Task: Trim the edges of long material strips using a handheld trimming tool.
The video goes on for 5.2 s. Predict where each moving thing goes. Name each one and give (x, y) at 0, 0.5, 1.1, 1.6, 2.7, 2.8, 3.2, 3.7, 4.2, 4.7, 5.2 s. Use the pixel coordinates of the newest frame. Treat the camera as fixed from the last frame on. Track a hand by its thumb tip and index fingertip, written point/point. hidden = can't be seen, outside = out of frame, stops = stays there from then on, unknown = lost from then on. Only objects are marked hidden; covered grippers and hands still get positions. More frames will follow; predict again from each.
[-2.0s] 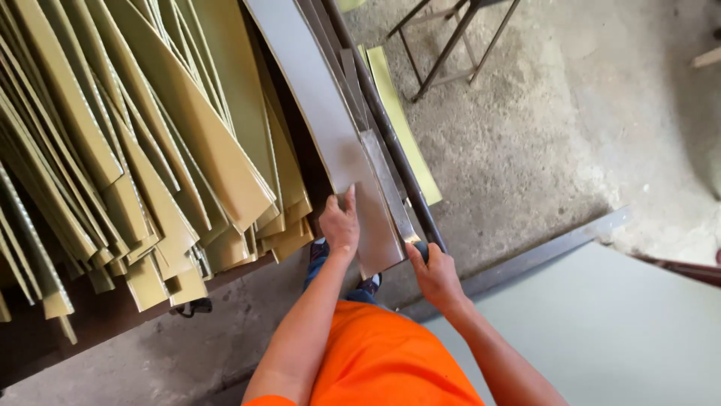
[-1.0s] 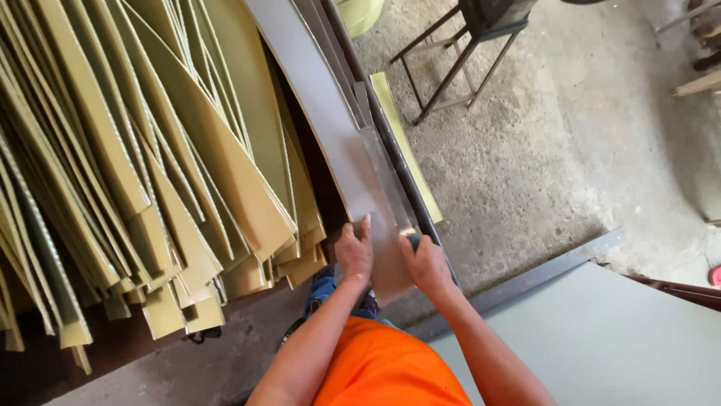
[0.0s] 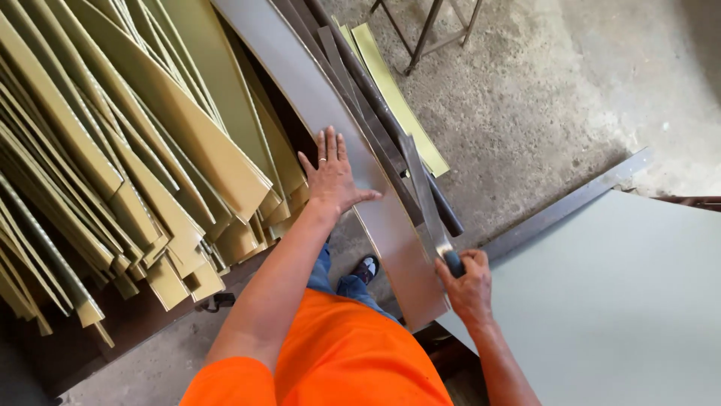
flat steel hand tool with dark handle: (428, 209) (388, 146) (398, 178) (415, 162) (371, 129) (373, 120) (380, 112) (344, 74) (348, 46) outside outside
long curved grey and yellow strip: (332, 124) (331, 119) (330, 123) (332, 131) (341, 127) (344, 130) (345, 129) (346, 122) (343, 118) (346, 118) (346, 112)
left hand: (380, 203)/(336, 134) (382, 205)/(340, 137) (383, 208)/(342, 141) (382, 208)/(340, 142) (352, 140)/(304, 70) (352, 138)/(305, 71) (348, 134)/(308, 72) (331, 109)/(287, 40) (330, 108)/(287, 39) (319, 87)/(273, 16) (321, 86)/(278, 18)
right hand: (436, 262)/(454, 265) (413, 202)/(429, 210) (420, 227)/(436, 235) (421, 226)/(439, 236) (398, 170)/(415, 179) (396, 167)/(413, 177) (401, 158)/(419, 173) (372, 111)/(389, 120) (371, 110)/(391, 122) (356, 59)/(377, 77) (331, 37)/(353, 52)

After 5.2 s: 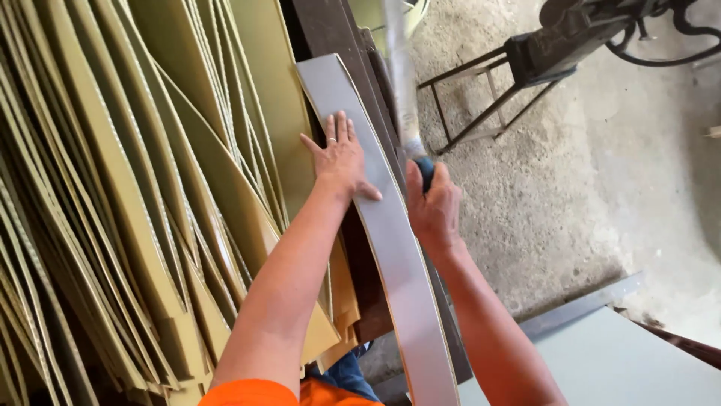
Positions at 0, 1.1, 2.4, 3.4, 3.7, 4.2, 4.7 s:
flat steel hand tool with dark handle: (403, 90) (387, 90) (439, 261) (458, 291) (424, 303) (432, 319) (496, 324)
long curved grey and yellow strip: (392, 237) (384, 232) (393, 255) (389, 259) (387, 249) (394, 242) (407, 255)
left hand: (372, 202)/(343, 115) (372, 204)/(341, 115) (380, 250)/(359, 167) (392, 287)/(374, 202) (400, 324)/(384, 235) (397, 327)/(385, 239) (419, 290)/(387, 273)
right hand: (403, 170)/(419, 184) (394, 173)/(413, 188) (441, 330)/(449, 338) (454, 355)/(462, 366) (435, 347)/(448, 354) (433, 375)/(449, 383) (481, 380)/(482, 395)

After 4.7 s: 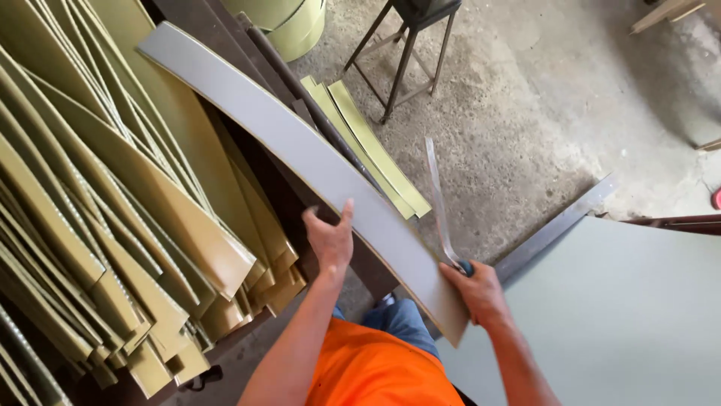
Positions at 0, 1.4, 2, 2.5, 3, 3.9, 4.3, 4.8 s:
flat steel hand tool with dark handle: (440, 214) (491, 290) hidden hidden (495, 160) (448, 162) (431, 163) (445, 209)
long curved grey and yellow strip: (315, 164) (362, 154) stops
long curved grey and yellow strip: hidden hidden outside outside outside outside outside (237, 158)
left hand: (352, 202)/(325, 202) (309, 263)/(289, 265) outside (6, 318)/(14, 332) outside outside (84, 351)/(125, 370) (307, 240)/(331, 225)
right hand: (443, 268)/(452, 283) (506, 311)/(505, 309) unknown

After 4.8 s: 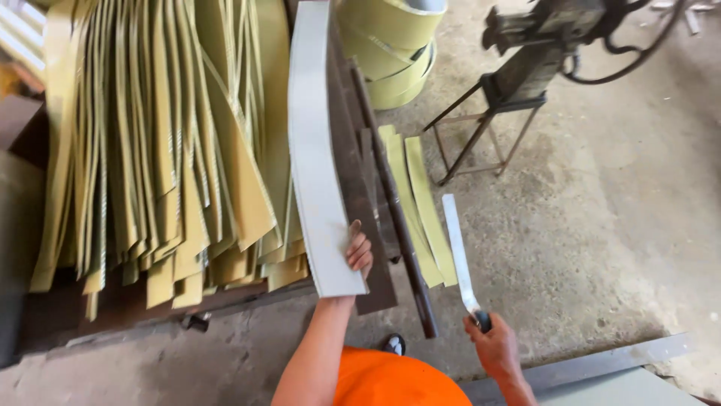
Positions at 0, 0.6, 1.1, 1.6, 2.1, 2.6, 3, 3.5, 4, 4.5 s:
flat steel hand tool with dark handle: (461, 265) (460, 274) (433, 286) (429, 290) (420, 300) (449, 286) (409, 275) (438, 241) (406, 267) (437, 275)
long curved grey and yellow strip: (312, 152) (327, 135) (350, 143) (355, 152) (351, 156) (354, 157) (351, 150) (355, 152) (350, 146) (350, 154)
left hand: (335, 229)/(355, 223) (344, 230)/(317, 239) (368, 216)/(328, 213) (376, 204)/(351, 189) (369, 199)/(348, 183) stops
right hand: (468, 319)/(474, 322) (471, 332)/(482, 337) (456, 334)/(462, 340) (452, 319)/(457, 336) (447, 332)/(454, 350) (457, 305)/(457, 325) (426, 302)/(432, 321) (436, 271)/(439, 291) (432, 298)/(434, 318) (440, 311)/(440, 330)

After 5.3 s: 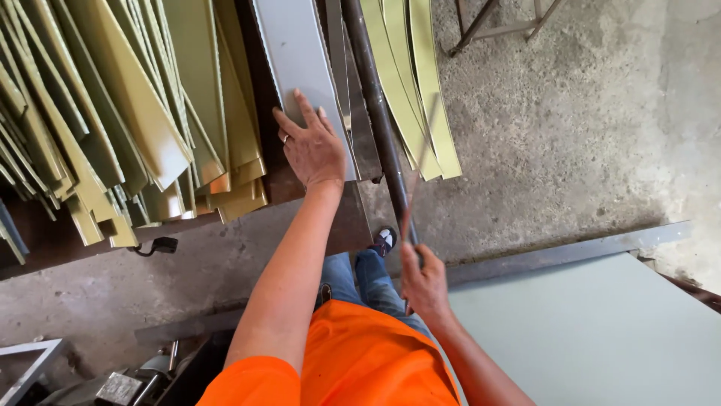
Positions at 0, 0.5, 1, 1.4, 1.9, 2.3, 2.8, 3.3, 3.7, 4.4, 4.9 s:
flat steel hand tool with dark handle: (415, 186) (383, 197) (429, 166) (365, 196) (418, 164) (347, 160) (451, 188) (429, 184) (372, 164) (406, 166) (432, 264)
long curved grey and yellow strip: (290, 36) (289, 26) (273, 10) outside (275, 5) (276, 5) (289, 56) (292, 71) (296, 65) (297, 66) (295, 131)
left hand: (317, 113)/(292, 90) (319, 115)/(293, 93) (323, 112)/(312, 80) (327, 117)/(316, 84) (324, 115)/(313, 83) (324, 115)/(314, 83) (323, 116)/(315, 84) (326, 130)/(318, 98) (326, 132)/(321, 97) (333, 141)/(321, 109) (329, 153)/(320, 120)
right hand: (403, 249)/(402, 264) (393, 239)/(398, 261) (426, 251)/(427, 254) (398, 249)/(400, 260) (404, 209)/(401, 241) (376, 203)/(381, 232) (447, 243)/(444, 266) (409, 221)/(406, 244) (392, 198)/(390, 224) (379, 233)/(406, 245) (398, 328)/(422, 345)

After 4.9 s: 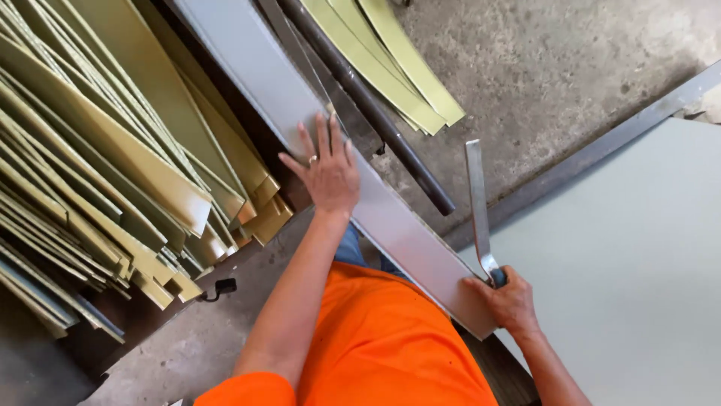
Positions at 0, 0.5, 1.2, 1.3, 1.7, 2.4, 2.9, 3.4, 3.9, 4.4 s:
flat steel hand tool with dark handle: (479, 214) (470, 205) (406, 210) (417, 196) (446, 170) (394, 180) (421, 124) (443, 115) (363, 160) (425, 116)
long curved grey and yellow strip: (310, 141) (320, 145) (316, 147) (318, 149) (321, 158) (336, 165) (330, 162) (336, 166) (342, 178) (351, 187)
left hand: (348, 149)/(329, 122) (350, 154)/(335, 125) (347, 155)/(332, 127) (346, 156)/(330, 127) (347, 157)/(329, 129) (318, 121)/(298, 94) (320, 124)/(302, 98) (322, 128)/(301, 99) (321, 126)/(303, 98) (311, 109)/(295, 81)
right hand: (468, 283)/(496, 290) (472, 254)/(477, 278) (439, 249)/(447, 255) (443, 238)/(453, 245) (446, 214)/(450, 238) (431, 205)/(437, 223) (441, 170)/(450, 197) (438, 173)/(443, 201) (397, 192)/(414, 212) (437, 177)/(447, 201)

